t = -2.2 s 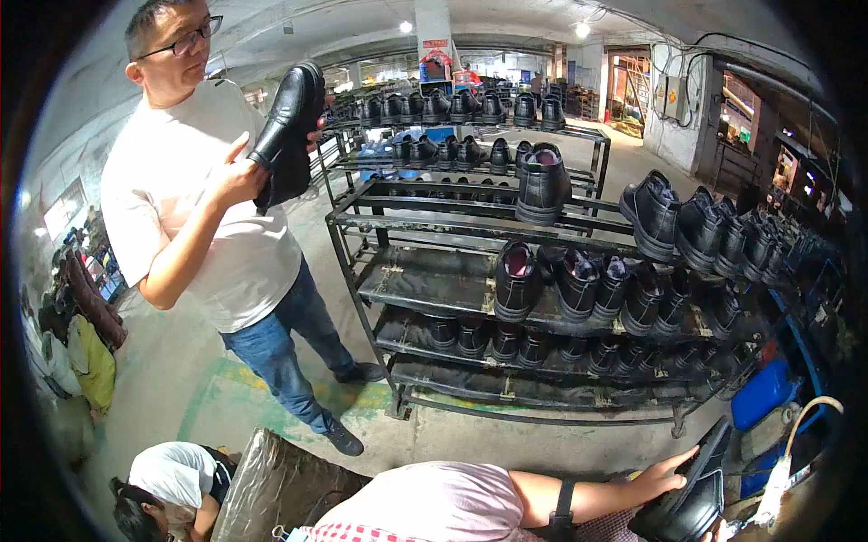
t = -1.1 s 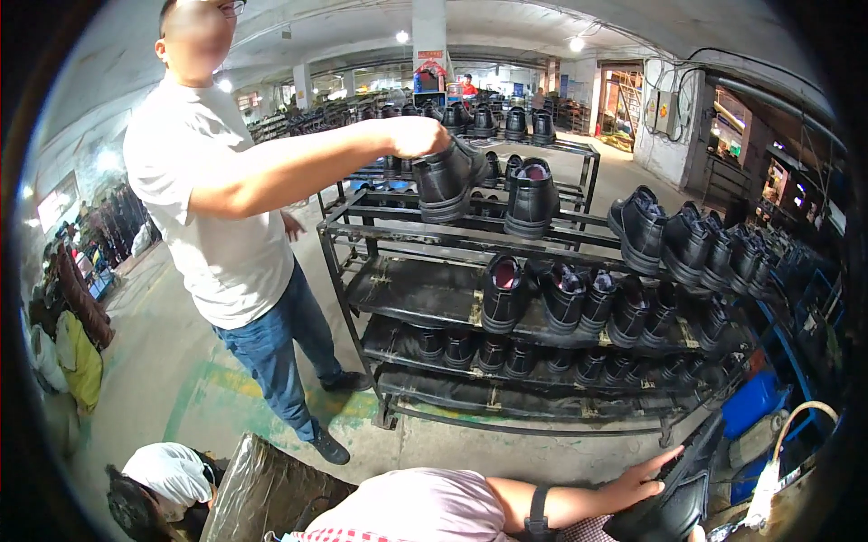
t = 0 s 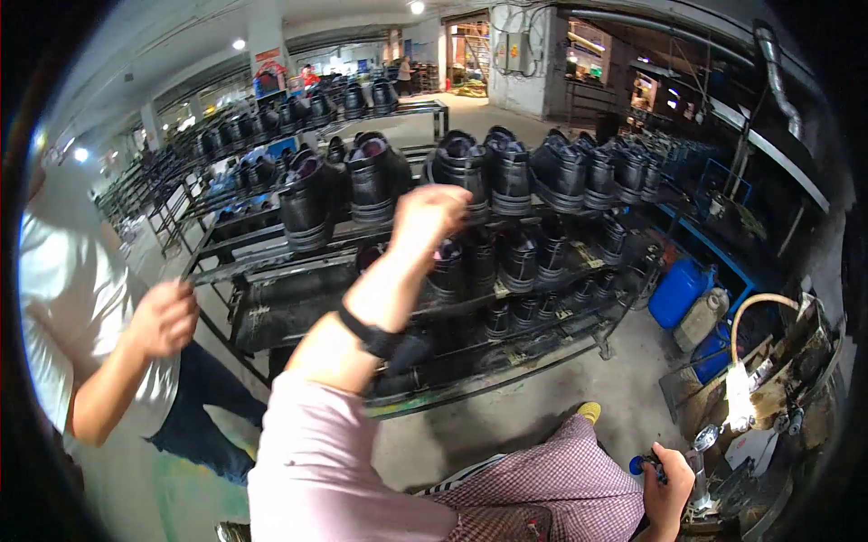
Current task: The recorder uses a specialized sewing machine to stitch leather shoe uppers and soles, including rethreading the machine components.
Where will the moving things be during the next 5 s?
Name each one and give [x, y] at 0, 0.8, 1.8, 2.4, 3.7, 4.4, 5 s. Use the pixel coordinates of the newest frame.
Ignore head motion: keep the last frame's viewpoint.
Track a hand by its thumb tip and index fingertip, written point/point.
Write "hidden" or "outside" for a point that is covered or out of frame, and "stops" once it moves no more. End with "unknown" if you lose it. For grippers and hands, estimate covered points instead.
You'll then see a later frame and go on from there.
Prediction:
black leather shoe: [507, 171] [507, 171] [570, 248] [607, 454] [685, 444] [674, 458] [667, 469]
black leather shoe: [376, 176] [384, 182] [411, 185] hidden hidden hidden hidden
small blue thread snips: [656, 467] [651, 465] [636, 463] [636, 496] [707, 486] stops
left hand: [452, 201]/[459, 200] [391, 174]/[384, 152] [615, 340]/[598, 337] [596, 449]/[606, 438] [693, 406]/[695, 405] [679, 458]/[689, 435] [635, 514]/[668, 447]
right hand: [649, 471]/[660, 449] [642, 470]/[653, 453] [633, 450]/[618, 449] [632, 486]/[640, 479] [689, 466]/[698, 466] [699, 465]/[703, 478] [703, 462]/[707, 467]

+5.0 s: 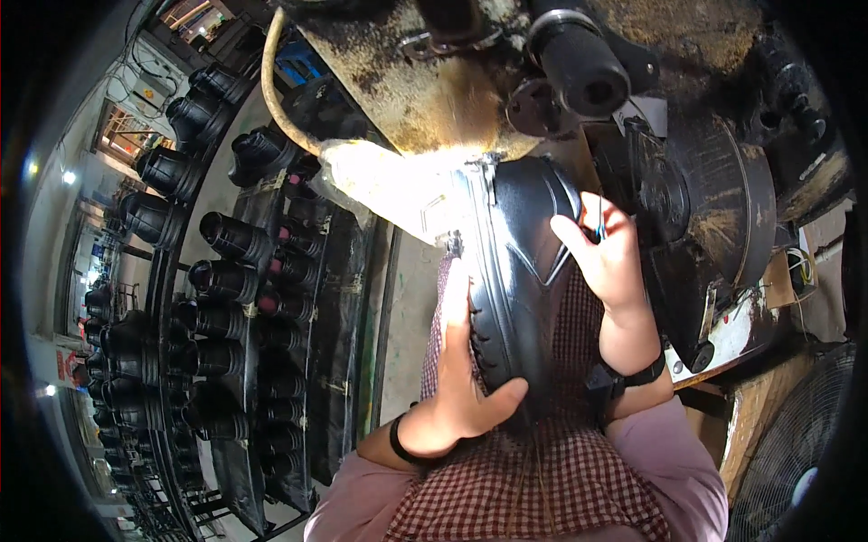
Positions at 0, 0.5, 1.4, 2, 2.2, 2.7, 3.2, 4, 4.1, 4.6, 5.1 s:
black leather shoe: [518, 271] [509, 248] [515, 218] [527, 288] [533, 291] [537, 293] [523, 262] [505, 230] [479, 252] [350, 267] [263, 321]
small blue thread snips: [598, 228] [579, 231] hidden hidden hidden hidden hidden [598, 292] [563, 276] [454, 312] [435, 322]
left hand: [520, 381]/[465, 278] [492, 294]/[453, 217] [454, 188]/[484, 178] [435, 175]/[465, 161] [448, 188]/[450, 157] [489, 320]/[471, 242] [467, 244]/[455, 201] [455, 196]/[461, 168] [433, 246]/[420, 194] [392, 319]/[326, 281] [269, 367]/[266, 294]
right hand: [552, 220]/[568, 217] [589, 198]/[580, 166] [562, 187]/[551, 166] [573, 283]/[568, 239] [567, 273]/[557, 231] [597, 252]/[567, 225] [586, 262]/[561, 231] [595, 287]/[600, 273] [564, 288]/[566, 276] [431, 302]/[445, 295] [441, 325]/[412, 307]

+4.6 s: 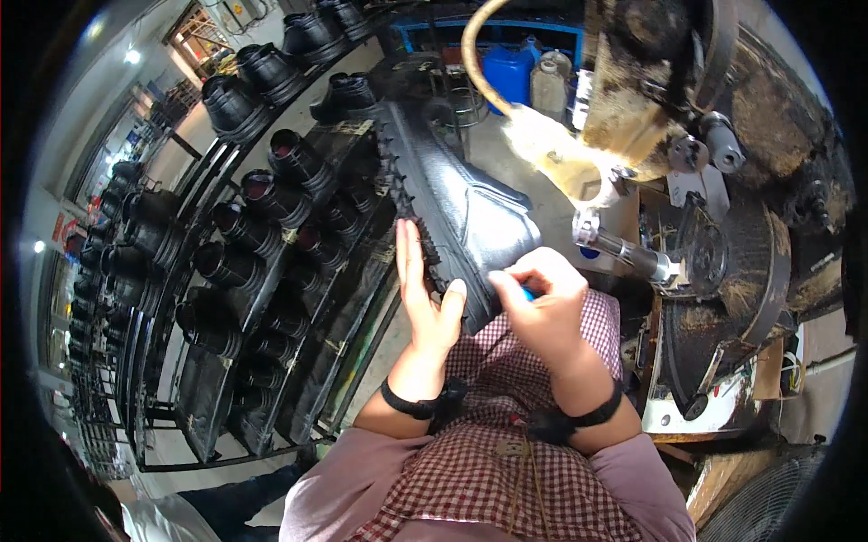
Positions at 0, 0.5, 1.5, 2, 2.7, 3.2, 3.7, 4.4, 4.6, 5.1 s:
black leather shoe: [454, 217] [357, 230] [178, 181] stops
black leather shoe: [235, 108] [235, 108] [273, 113] [507, 307] [580, 248] [583, 238] [577, 254] [581, 285] [580, 279] [579, 274]
small blue thread snips: [523, 291] [510, 292] [518, 272] [570, 276] [633, 281] [643, 275] [649, 272] [655, 273] [656, 269] [652, 240]
left hand: [460, 281]/[410, 226] [327, 282]/[344, 215] [370, 134]/[345, 149] [466, 319]/[460, 267] [557, 211]/[558, 183] [556, 212]/[570, 190] [549, 220]/[557, 198] [572, 351]/[550, 249] [558, 342]/[541, 255] [586, 337]/[556, 235]
right hand: [506, 276]/[522, 274] [513, 297]/[497, 271] [501, 275]/[490, 274] [549, 329]/[558, 314] [590, 280]/[601, 255] [604, 264]/[614, 255] [609, 258]/[629, 277] [625, 253]/[647, 275] [626, 245]/[642, 262] [627, 217]/[632, 226]

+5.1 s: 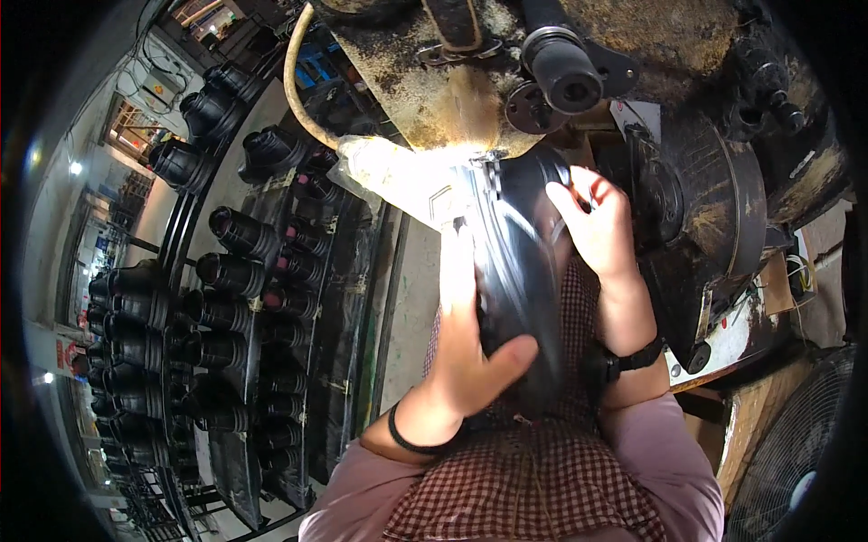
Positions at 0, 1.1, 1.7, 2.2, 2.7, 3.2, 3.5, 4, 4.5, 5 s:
black leather shoe: [518, 264] [512, 229] [516, 208] [524, 264] [525, 248] [521, 203] [521, 197] [512, 206] [508, 205] [520, 187]
small blue thread snips: [590, 199] hidden hidden hidden hidden hidden [512, 362] [578, 266] [589, 281] [609, 307]
thin sewing thread: hidden hidden hidden hidden hidden hidden hidden [550, 171] [579, 290] [603, 251]
left hand: [525, 341]/[469, 239] [492, 254]/[474, 203] [452, 183]/[488, 172] [439, 198]/[466, 195] [462, 201]/[476, 172] [488, 185]/[503, 167] [469, 227]/[480, 199] [474, 235]/[476, 191] [481, 222]/[485, 201] [521, 276]/[518, 244]
right hand: [553, 185]/[563, 192] [554, 199]/[544, 155] [559, 190]/[549, 169] [565, 265]/[567, 237] [571, 250]/[569, 215] [555, 210]/[550, 188] [480, 286]/[470, 239] [665, 145]/[652, 221] [727, 257]/[663, 313] [694, 352]/[524, 247]

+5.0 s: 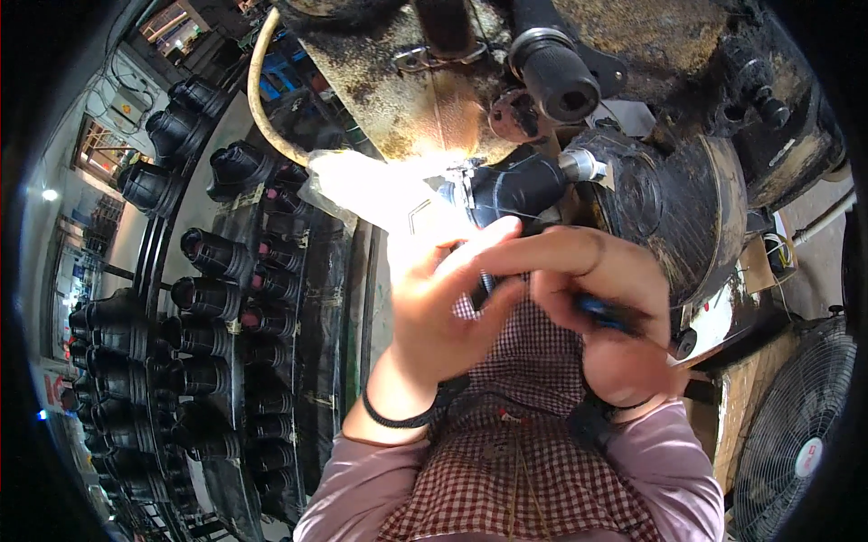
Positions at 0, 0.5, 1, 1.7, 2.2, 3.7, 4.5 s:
black leather shoe: [505, 196] [505, 196] [505, 196] [495, 220] [500, 235] [503, 264] [487, 240]
small blue thread snips: [604, 314] [518, 254] [521, 243] hidden hidden hidden [573, 255]
thin sewing thread: [594, 257] [408, 303] [295, 306] hidden hidden hidden hidden
left hand: [503, 281]/[498, 250] [422, 332]/[434, 315] [283, 360]/[337, 310] [442, 216]/[469, 180] [417, 181]/[454, 174] [446, 262]/[431, 212] [440, 224]/[436, 180]
right hand: [695, 356]/[508, 256] [488, 257]/[500, 234] [497, 238]/[499, 224] [522, 185]/[509, 156] [532, 220]/[531, 207] [567, 261]/[544, 228] [569, 267]/[561, 251]

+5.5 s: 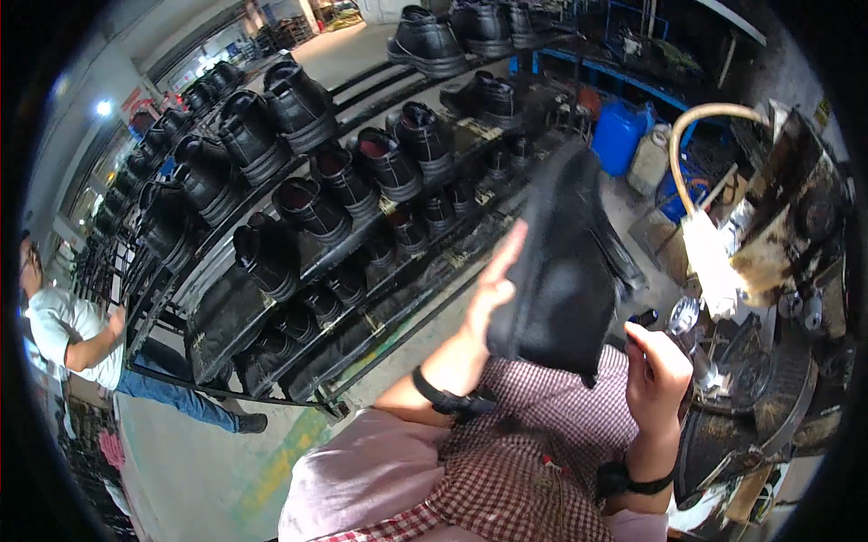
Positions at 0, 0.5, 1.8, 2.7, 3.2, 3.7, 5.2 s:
black leather shoe: [563, 264] [360, 68] stops
small blue thread snips: [635, 347] [639, 431] [639, 456] hidden hidden hidden [621, 382]
left hand: [509, 280]/[531, 220] [341, 100]/[393, 81] [494, 333]/[507, 329] unknown
right hand: [630, 348]/[632, 331] [606, 439]/[604, 429] [614, 470]/[621, 444] unknown

